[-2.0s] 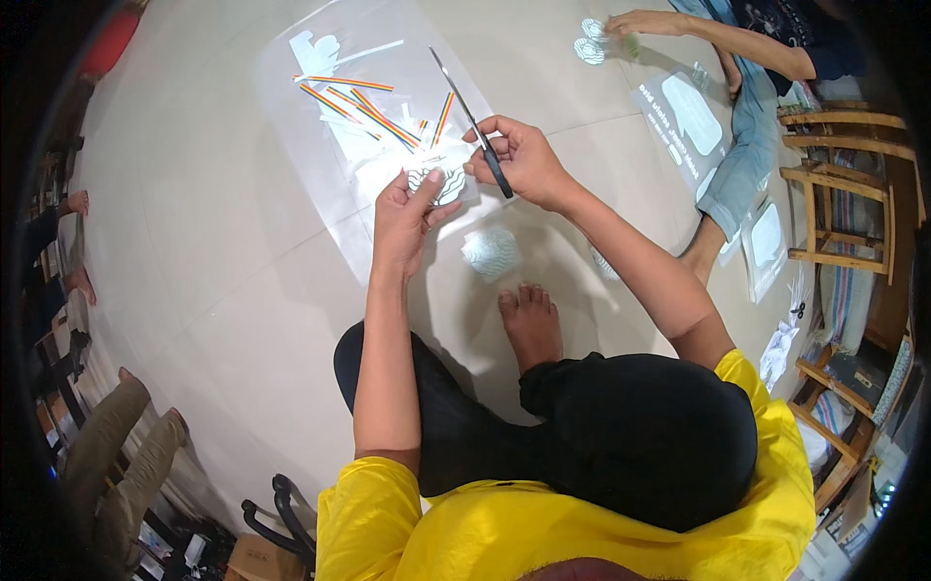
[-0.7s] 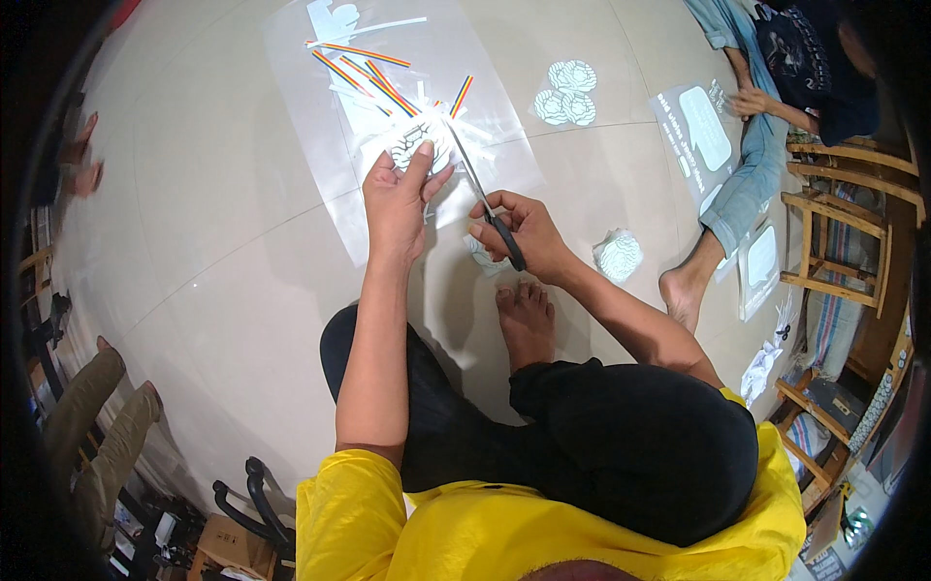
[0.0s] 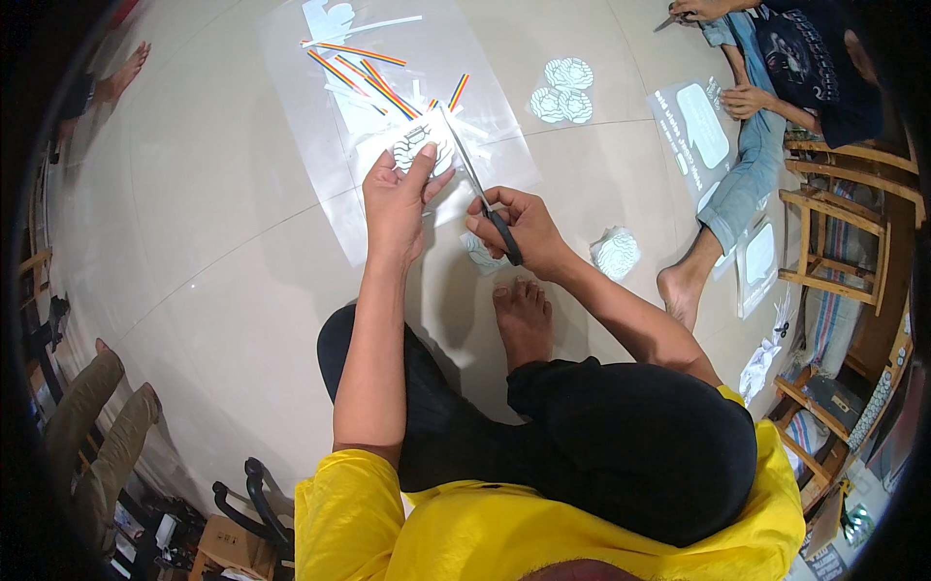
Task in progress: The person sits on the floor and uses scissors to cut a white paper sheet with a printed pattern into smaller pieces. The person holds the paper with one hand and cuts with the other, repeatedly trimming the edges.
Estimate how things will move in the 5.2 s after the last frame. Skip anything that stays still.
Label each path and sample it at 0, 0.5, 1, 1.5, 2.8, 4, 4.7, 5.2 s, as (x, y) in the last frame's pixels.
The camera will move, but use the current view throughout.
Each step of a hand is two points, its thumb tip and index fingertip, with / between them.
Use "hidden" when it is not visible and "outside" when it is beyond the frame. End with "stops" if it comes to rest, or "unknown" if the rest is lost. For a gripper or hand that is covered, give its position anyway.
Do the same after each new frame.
black-handled scissors: (482, 198) (482, 191) (479, 180) (477, 169) (494, 214) (493, 210) (491, 195) (488, 186)
white patterned paper piece: (421, 149) (427, 151) (426, 155) (427, 160) (430, 152) (436, 156) (442, 160) (443, 164)

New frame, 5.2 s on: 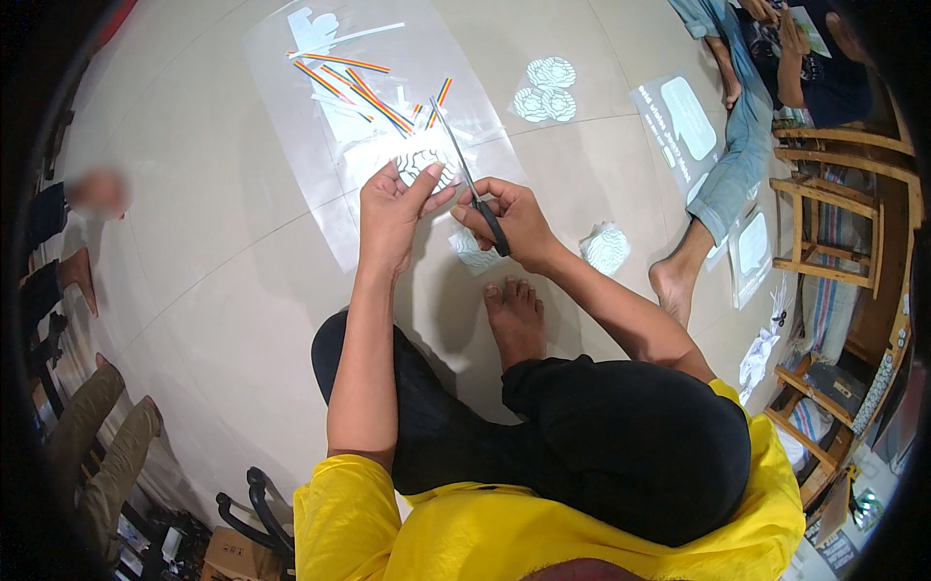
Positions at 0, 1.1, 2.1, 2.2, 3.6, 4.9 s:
black-handled scissors: (471, 187) (488, 142) (472, 213) (472, 213) (482, 189) (469, 186)
right hand: (457, 213)/(461, 208) (463, 176)/(474, 151) (457, 237)/(461, 230) (457, 237)/(461, 230) (466, 214)/(466, 205) (453, 210)/(458, 203)

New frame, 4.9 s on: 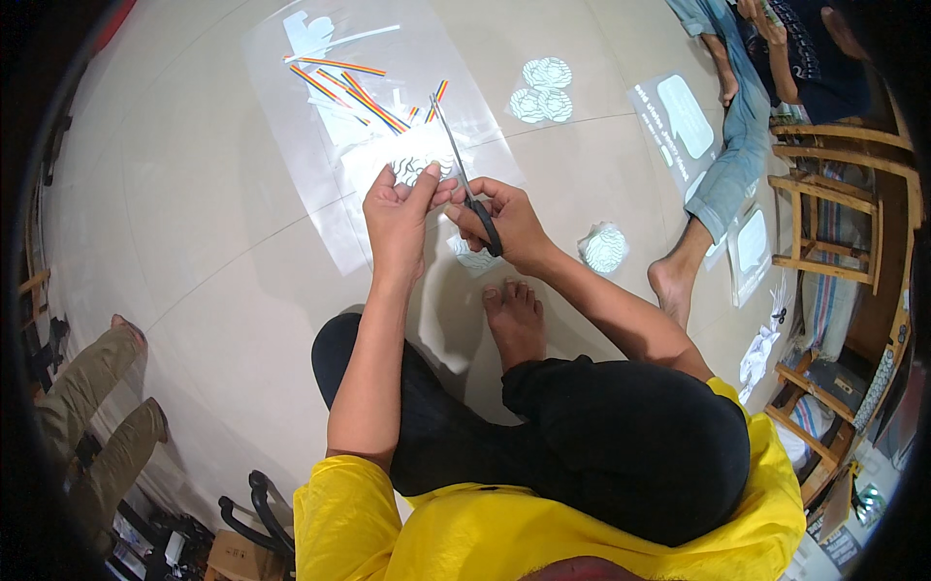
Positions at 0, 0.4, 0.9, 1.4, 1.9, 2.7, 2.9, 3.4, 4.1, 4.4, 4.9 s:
black-handled scissors: (467, 187) (539, 158) (567, 212) (594, 227) (614, 217) (589, 204) (550, 202) (481, 217) (486, 217) (488, 219) (489, 208)
white patterned paper piece: (423, 166) (471, 188) (535, 255) (561, 254) (616, 248) stops
white patterned paper piece: (473, 253) (473, 253) (473, 253) (473, 253) (473, 253) (462, 214) (449, 187) (414, 161) (421, 164) (424, 166) (433, 171)
left hand: (437, 167)/(422, 158) (470, 193)/(466, 188) (518, 247)/(516, 245) (543, 269)/(538, 265) (476, 247)/(456, 212) (451, 216)/(434, 200) (442, 181)/(441, 174) (418, 155)/(425, 147) (428, 158)/(435, 155) (430, 158)/(438, 155) (440, 164)/(448, 159)
right hand: (451, 211)/(456, 204) (508, 181)/(518, 158) (543, 244)/(552, 216) (568, 250)/(577, 230) (623, 239)/(629, 218) (582, 231)/(594, 207) (533, 225)/(538, 208) (468, 244)/(469, 232) (470, 243)/(473, 233) (474, 245)/(476, 237) (473, 233)/(477, 227)

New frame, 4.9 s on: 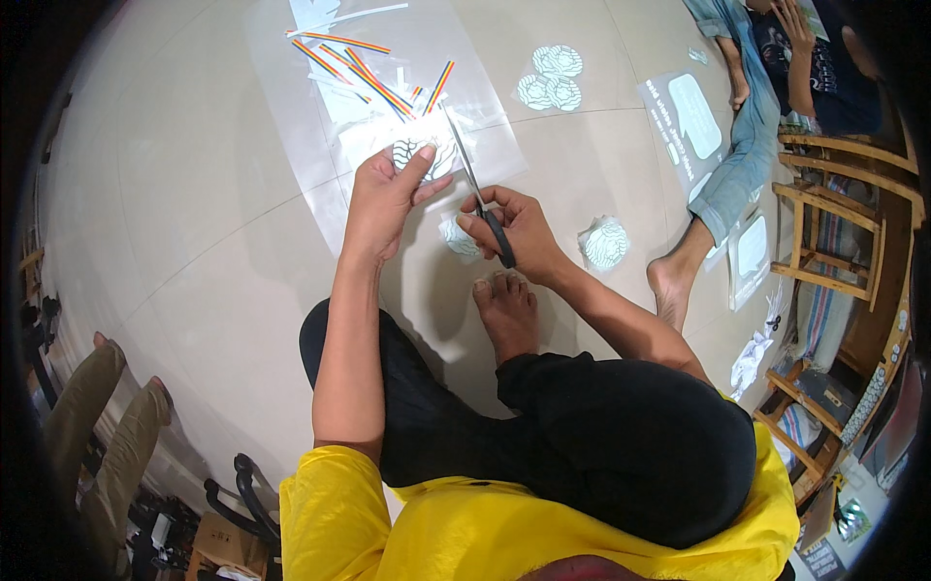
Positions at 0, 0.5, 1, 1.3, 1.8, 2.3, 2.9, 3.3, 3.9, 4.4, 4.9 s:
black-handled scissors: (479, 196) (479, 187) (471, 172) (503, 131) (512, 141) (498, 212) (495, 216) (496, 217) (493, 204) (488, 193) (487, 183)
white patterned paper piece: (422, 154) (429, 157) (426, 158) (430, 164) (461, 168) (439, 155) (445, 151) (444, 152) (448, 155) stops
left hand: (430, 148)/(438, 143) (438, 151)/(444, 147) (435, 153)/(442, 147) (442, 160)/(445, 153) (448, 152)/(447, 147) (443, 151)/(437, 137) (445, 151)/(440, 131) (445, 151)/(440, 132) (451, 154)/(441, 134) stops
right hand: (461, 221)/(465, 216) (461, 209)/(464, 205) (454, 194)/(459, 194) (475, 158)/(482, 142) (482, 173)/(492, 147) (479, 239)/(484, 222) (477, 241)/(479, 229) (477, 242)/(482, 232) (476, 228)/(477, 220) (470, 219)/(474, 213) (468, 208)/(473, 202)

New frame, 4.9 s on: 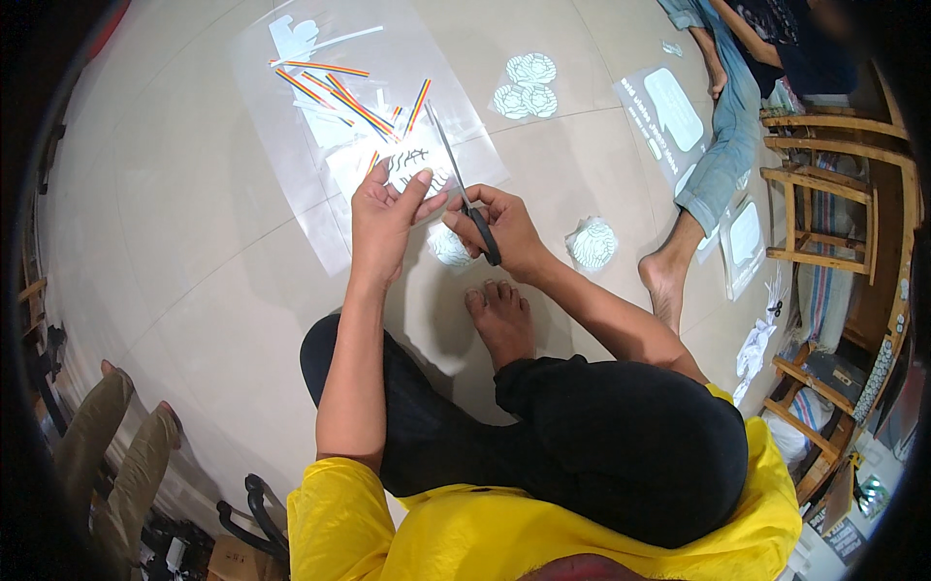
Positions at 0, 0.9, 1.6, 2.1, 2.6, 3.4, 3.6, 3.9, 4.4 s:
black-handled scissors: (463, 193) (486, 144) (480, 200) (470, 227) (471, 224) (467, 211) (466, 211) (464, 206) (517, 166)
white patterned paper piece: (415, 170) (434, 194) (410, 171) (410, 167) (411, 167) (414, 173) (413, 172) (411, 173) (436, 175)
left hand: (427, 172)/(418, 154) (436, 193)/(431, 181) (420, 168)/(421, 161) (419, 165)/(417, 155) (421, 167)/(420, 156) (425, 172)/(424, 159) (424, 171)/(421, 159) (424, 172)/(420, 160) (404, 163)/(434, 162)
right hand: (445, 219)/(451, 213) (460, 175)/(469, 150) (460, 228)/(465, 207) (457, 253)/(459, 242) (455, 251)/(459, 241) (450, 237)/(455, 228) (449, 238)/(454, 229) (447, 231)/(452, 225) (489, 188)/(496, 170)

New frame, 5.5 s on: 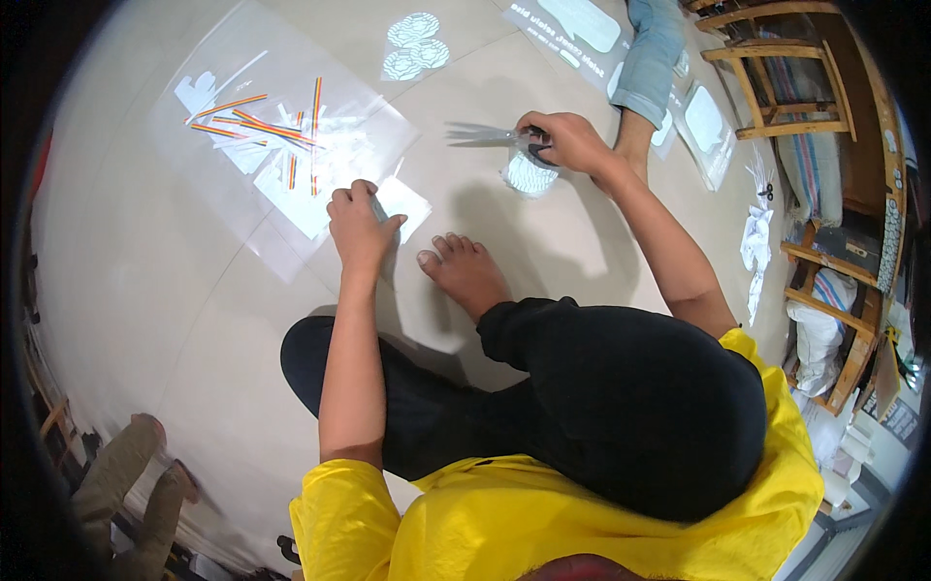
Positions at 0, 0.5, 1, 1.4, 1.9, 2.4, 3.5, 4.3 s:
black-handled scissors: (514, 138) (496, 118) (443, 120) (355, 102) (366, 171) (364, 183) (362, 174) (354, 160)
white patterned paper piece: (400, 208) (405, 210) (355, 164) (318, 157) (288, 159) (292, 158) (299, 158) (307, 158)
left hand: (397, 216)/(369, 190) (389, 204)/(375, 202) (339, 163)/(342, 169) (303, 153)/(309, 146) (286, 153)/(291, 149) (294, 152)/(298, 148) (302, 152)/(306, 146) (307, 153)/(313, 149)
right hand: (542, 149)/(525, 130) (513, 144)/(506, 114) (429, 154)/(436, 127) (340, 139)/(347, 115) (358, 199)/(362, 183) (356, 212)/(361, 199) (353, 204)/(361, 193) (344, 190)/(354, 182)

